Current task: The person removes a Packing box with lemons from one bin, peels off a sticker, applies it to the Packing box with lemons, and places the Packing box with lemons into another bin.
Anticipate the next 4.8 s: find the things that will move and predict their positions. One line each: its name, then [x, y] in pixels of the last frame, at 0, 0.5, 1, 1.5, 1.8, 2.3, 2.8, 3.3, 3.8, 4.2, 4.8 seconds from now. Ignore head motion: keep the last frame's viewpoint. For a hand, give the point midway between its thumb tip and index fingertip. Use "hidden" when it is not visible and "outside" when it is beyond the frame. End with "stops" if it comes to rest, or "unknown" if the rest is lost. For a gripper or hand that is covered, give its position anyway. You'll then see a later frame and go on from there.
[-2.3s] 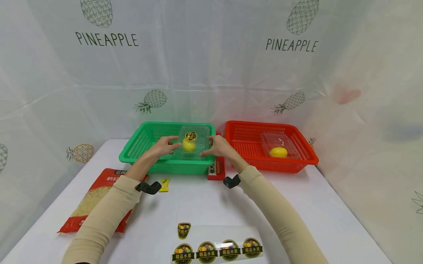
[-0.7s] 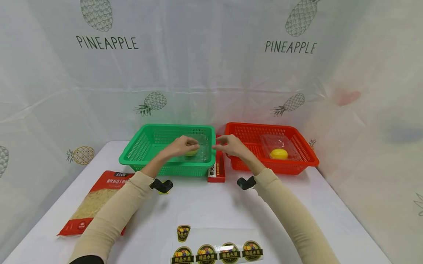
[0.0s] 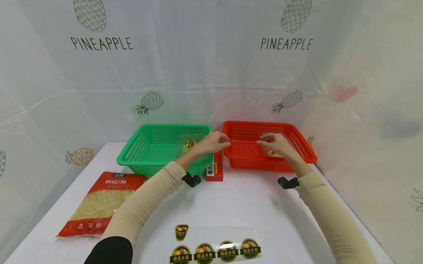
clear plastic box with lemon: [276, 147] [276, 147] [276, 145] [271, 145] [262, 146] [256, 146] [257, 146] [256, 145] [259, 140] [262, 139] [263, 140]
left hand: [231, 144] [248, 148] [256, 148] [254, 148] [256, 149] [252, 152] [252, 153] [252, 150] [254, 142] [255, 137] [256, 134]
right hand: [261, 142] [286, 142] [289, 146] [285, 151] [277, 152] [272, 150] [272, 150] [272, 149] [274, 144] [278, 140] [281, 137]

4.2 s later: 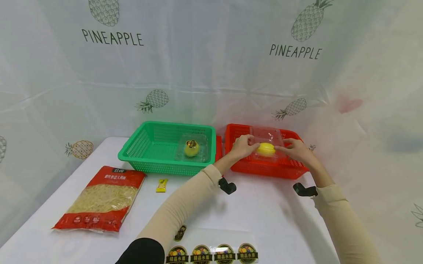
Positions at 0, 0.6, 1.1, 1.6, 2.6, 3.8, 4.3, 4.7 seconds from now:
clear plastic box with lemon: [267, 143] [270, 144] [270, 146] [267, 155] [247, 176] [218, 192] [216, 191] [214, 193]
left hand: [260, 142] [261, 138] [260, 139] [254, 148] [228, 165] [199, 170] [193, 174] [191, 179]
right hand: [282, 146] [286, 143] [291, 142] [289, 143] [273, 165] [240, 183] [238, 187] [236, 189]

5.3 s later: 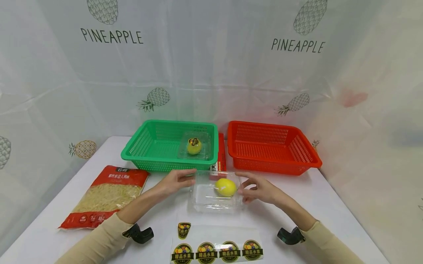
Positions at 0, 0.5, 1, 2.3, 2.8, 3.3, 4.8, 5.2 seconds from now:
round black and gold fruit sticker: [184, 230] [184, 230] [184, 230] [184, 230] [184, 234] [183, 235] [185, 225] [189, 216]
left hand: [195, 178] [195, 178] [189, 191] [180, 226] [181, 230] [181, 229] [182, 222] [186, 213]
right hand: [239, 186] [238, 187] [235, 195] [192, 239] [191, 237] [189, 241] [196, 233] [200, 224]

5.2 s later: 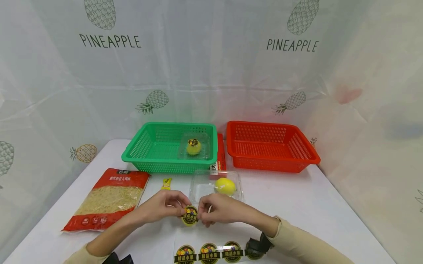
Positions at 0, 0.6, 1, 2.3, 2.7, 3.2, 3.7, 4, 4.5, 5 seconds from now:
round black and gold fruit sticker: [190, 216] [199, 188] [207, 187] [217, 180] stops
left hand: [187, 212] [198, 186] [206, 183] [213, 179] [214, 180] [214, 181] stops
right hand: [201, 223] [212, 192] [211, 188] [223, 181] stops

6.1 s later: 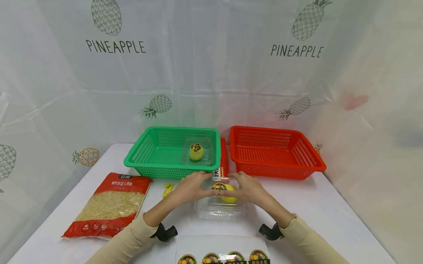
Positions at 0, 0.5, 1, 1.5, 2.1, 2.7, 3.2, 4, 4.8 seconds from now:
left hand: [216, 186] [216, 184] [218, 183] [218, 187] [219, 185] [218, 186] [218, 184] [216, 181] [205, 185]
right hand: [225, 188] [226, 186] [225, 185] [225, 189] [223, 186] [224, 188] [225, 187] [226, 185] [239, 199]

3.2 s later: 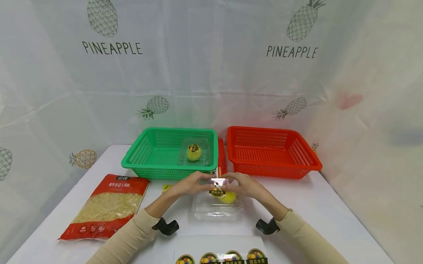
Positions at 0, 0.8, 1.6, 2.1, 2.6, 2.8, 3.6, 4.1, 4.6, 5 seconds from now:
clear plastic box with lemon: [217, 198] [217, 198] [214, 200] [213, 200] [212, 201] [212, 199] [205, 183] [191, 166] [181, 155] [174, 151]
round black and gold fruit sticker: [217, 191] [217, 191] [213, 192] [211, 191] [211, 191] [211, 191] [203, 174] [191, 159] [178, 146] [172, 141]
left hand: [216, 184] [213, 181] [203, 185] [198, 184] [197, 186] [196, 185] [187, 174] [172, 161] [159, 150] [153, 146]
right hand: [222, 186] [224, 185] [237, 199] [236, 201] [237, 201] [238, 200] [234, 173] [219, 154] [201, 151] [191, 155]

